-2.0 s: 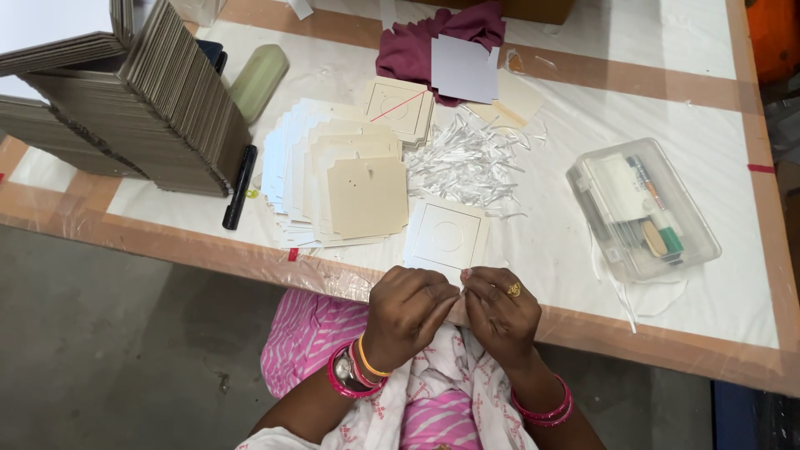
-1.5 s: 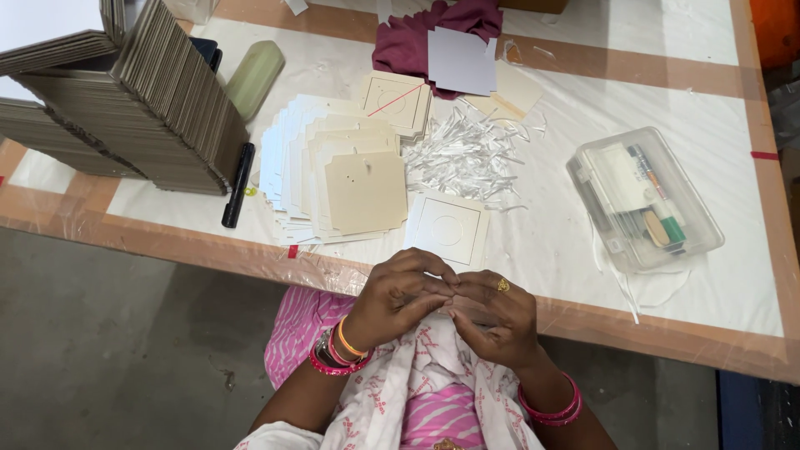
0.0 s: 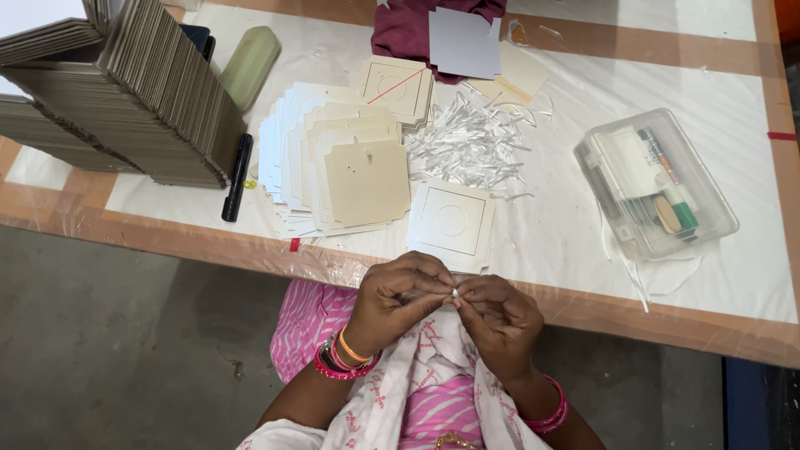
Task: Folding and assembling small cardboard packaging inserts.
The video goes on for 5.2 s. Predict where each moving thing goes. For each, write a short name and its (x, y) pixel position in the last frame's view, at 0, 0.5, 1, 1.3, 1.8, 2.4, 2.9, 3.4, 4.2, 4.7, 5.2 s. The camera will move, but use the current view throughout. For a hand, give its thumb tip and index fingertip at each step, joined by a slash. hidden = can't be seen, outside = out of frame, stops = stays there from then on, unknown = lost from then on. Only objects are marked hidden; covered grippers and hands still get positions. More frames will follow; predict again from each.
cream printed cardboard insert: (451, 221) (451, 221) (451, 221) (451, 221) (451, 221) (451, 221) (455, 224) (462, 217) (468, 267) (469, 275) (475, 282)
short white ribbon: (455, 292) (455, 293) (453, 291) (454, 291) (454, 294) (465, 286) (475, 265) (487, 259) (474, 275) (478, 279) (482, 282)
left hand: (444, 299)/(449, 290) (446, 303)/(446, 283) (450, 302)/(447, 290) (446, 297)/(445, 289) (443, 293)/(445, 288) (456, 290)/(463, 278) (436, 224)/(448, 181) (435, 203)/(446, 169) (460, 294)/(465, 267) (464, 299)/(473, 265) (457, 304)/(475, 279)
right hand: (460, 301)/(467, 295) (462, 298)/(468, 291) (462, 297)/(464, 288) (460, 300)/(464, 287) (462, 299)/(467, 291) (470, 288)/(466, 282) (478, 269)/(476, 268) (491, 261)/(488, 259) (478, 279)/(484, 274) (480, 280)/(486, 275) (484, 287)/(490, 283)

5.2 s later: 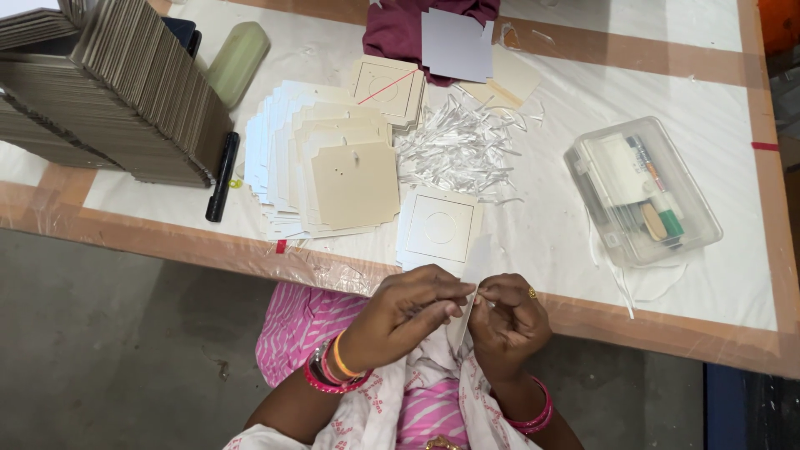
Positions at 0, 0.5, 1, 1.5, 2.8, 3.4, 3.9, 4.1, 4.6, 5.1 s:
cream printed cardboard insert: (470, 292) (460, 290) (455, 285) (462, 285) (468, 282) (452, 293) (355, 190) stops
short white ribbon: (476, 291) (471, 306) (471, 277) (477, 276) (482, 277) (407, 211) (351, 162) stops
short white ribbon: hidden hidden hidden hidden hidden hidden hidden hidden (456, 161) (452, 239)
left hand: (451, 314)/(470, 289) (460, 309)/(457, 304) (457, 283)/(455, 278) (464, 278)/(465, 277) (470, 275)/(470, 276) (455, 295)/(445, 254) (344, 173)/(313, 145) (341, 175)/(310, 149) (351, 217)/(336, 194) (440, 246)/(437, 232)
right hand: (478, 296)/(485, 292) (472, 305)/(478, 300) (476, 285)/(471, 273) (487, 277)/(486, 276) (477, 296)/(484, 276) (486, 323)/(482, 306) (460, 262)/(469, 245) (464, 203)/(465, 192) (459, 167)/(456, 162) (460, 241)/(457, 233)

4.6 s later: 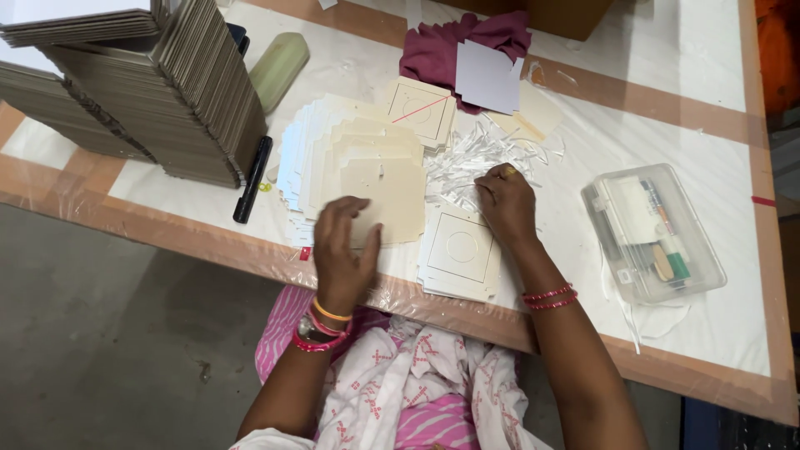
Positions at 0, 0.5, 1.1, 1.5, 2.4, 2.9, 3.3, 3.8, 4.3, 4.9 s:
short white ribbon: (476, 183) (473, 256) (483, 303) (480, 306) (467, 306) (468, 309) (469, 307) (474, 300) (486, 289) (485, 288)
left hand: (379, 226)/(367, 203) (463, 262)/(461, 248) (471, 312)/(471, 304) (477, 326)/(478, 314) (461, 307)/(467, 299) (462, 312)/(467, 300) (464, 306)/(465, 303) (464, 285)/(464, 270) (439, 276)/(458, 190) (459, 266)/(464, 241)
right hand: (479, 188)/(477, 184) (480, 259)/(478, 251) (496, 296)/(493, 288) (486, 304)/(473, 302) (468, 312)/(468, 302) (473, 314)/(469, 308) (472, 315)/(477, 302) (481, 306)/(481, 302) (488, 296)/(490, 293) (483, 294)/(487, 292)

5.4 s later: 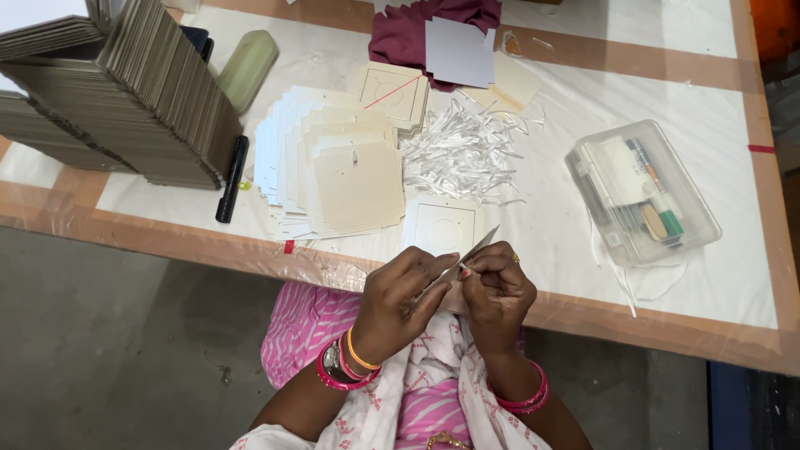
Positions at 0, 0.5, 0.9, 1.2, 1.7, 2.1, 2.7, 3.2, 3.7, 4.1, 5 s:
cream printed cardboard insert: (459, 264) (453, 269) (453, 275) (454, 278) (454, 273) (453, 275) (456, 273) (464, 273) (473, 263) (477, 256) (480, 261)
short white ribbon: (462, 265) (461, 266) (465, 270) (467, 273) (467, 278) (471, 280) (472, 273) (475, 274) (481, 273) (472, 280) (470, 284)
left hand: (445, 285)/(455, 255) (447, 288)/(460, 255) (448, 291)/(462, 259) (454, 295)/(465, 260) (452, 277)/(459, 269) (460, 279)/(454, 275) (460, 272)/(459, 269) (469, 275)/(465, 270) (461, 288)/(461, 260) (467, 290)/(469, 259) (465, 284)/(467, 271)
right hand: (467, 269)/(470, 269) (466, 269)/(469, 270) (467, 271)/(470, 272) (470, 273)/(473, 273) (469, 280)/(471, 277) (469, 281)/(469, 277) (471, 277)/(471, 273) (475, 276)/(477, 274) (483, 275)/(484, 273) (478, 284)/(479, 278) (477, 287)/(478, 279)

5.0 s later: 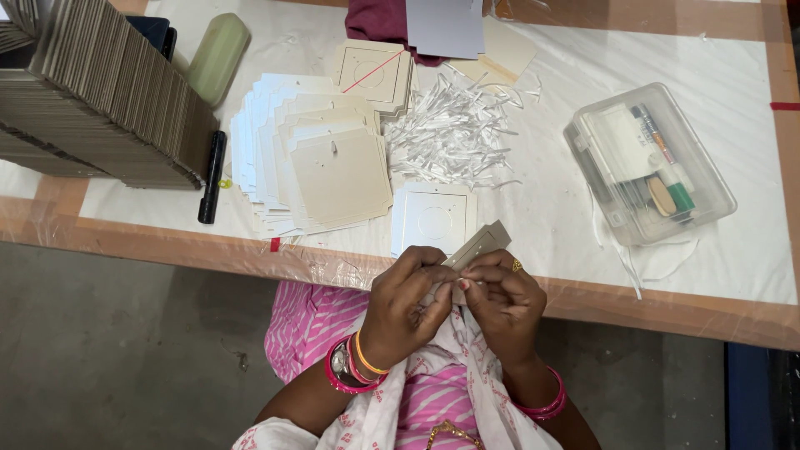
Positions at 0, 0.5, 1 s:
short white ribbon: (459, 280) (458, 280) (461, 264)
left hand: (449, 285)/(450, 272) (453, 284)/(448, 271) (441, 279)/(441, 246)

